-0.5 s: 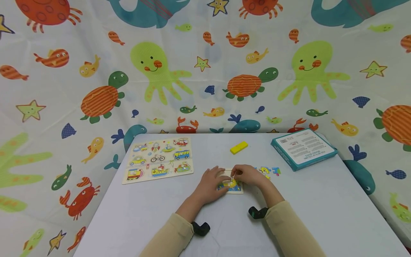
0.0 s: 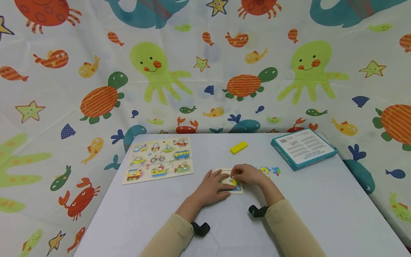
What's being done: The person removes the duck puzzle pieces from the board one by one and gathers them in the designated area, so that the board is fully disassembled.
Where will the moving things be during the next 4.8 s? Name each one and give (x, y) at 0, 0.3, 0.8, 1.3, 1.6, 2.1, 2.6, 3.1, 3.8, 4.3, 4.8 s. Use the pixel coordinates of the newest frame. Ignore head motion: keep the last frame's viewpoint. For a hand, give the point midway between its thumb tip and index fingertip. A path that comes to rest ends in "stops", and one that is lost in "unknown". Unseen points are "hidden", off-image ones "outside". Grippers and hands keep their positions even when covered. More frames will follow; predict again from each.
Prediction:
yellow duck tail edge puzzle piece: (234, 181) (234, 180) (235, 176) (243, 175) (254, 173) (272, 175) (280, 180) stops
right hand: (230, 178) (230, 178) (232, 172) (239, 171) (250, 169) (268, 172) (277, 176) (276, 178) (270, 173) (240, 172) (221, 179)

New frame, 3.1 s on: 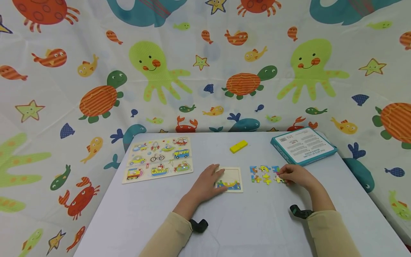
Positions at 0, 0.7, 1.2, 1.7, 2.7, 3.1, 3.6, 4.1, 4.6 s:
green and blue corner puzzle piece: (220, 185) (220, 185) (220, 185) (220, 185) (221, 185) (221, 185) (222, 184) (227, 180) (245, 179)
right hand: (276, 177) (270, 171) (240, 170) (220, 178) (218, 183) (219, 182) (219, 181) (224, 176) (243, 174)

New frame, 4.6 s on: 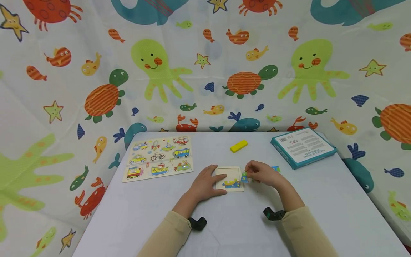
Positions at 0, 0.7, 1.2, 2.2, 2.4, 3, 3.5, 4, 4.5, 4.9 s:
green and blue corner puzzle piece: (245, 178) (258, 188) stops
right hand: (243, 174) (256, 183) (256, 184) (253, 183) (248, 179) (225, 175) (222, 178) stops

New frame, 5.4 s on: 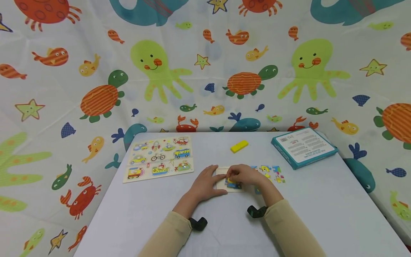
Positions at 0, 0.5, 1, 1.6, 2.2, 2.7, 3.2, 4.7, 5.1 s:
yellow and blue edge puzzle piece: (231, 181) (243, 180) (262, 183) (273, 190) stops
right hand: (225, 179) (239, 177) (260, 181) (267, 187) (266, 188) (261, 180) (244, 174) (230, 183) (231, 183)

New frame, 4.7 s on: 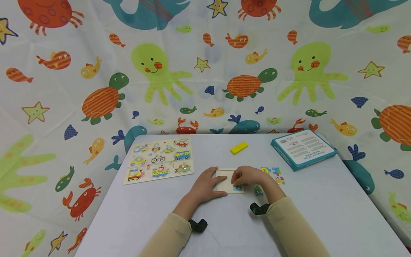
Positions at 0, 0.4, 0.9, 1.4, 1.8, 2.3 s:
blue corner puzzle piece with yellow patch: (237, 187) (236, 186) (241, 182) (258, 177) (274, 183) (284, 190)
right hand: (230, 184) (231, 185) (236, 179) (256, 173) (271, 178) (281, 184)

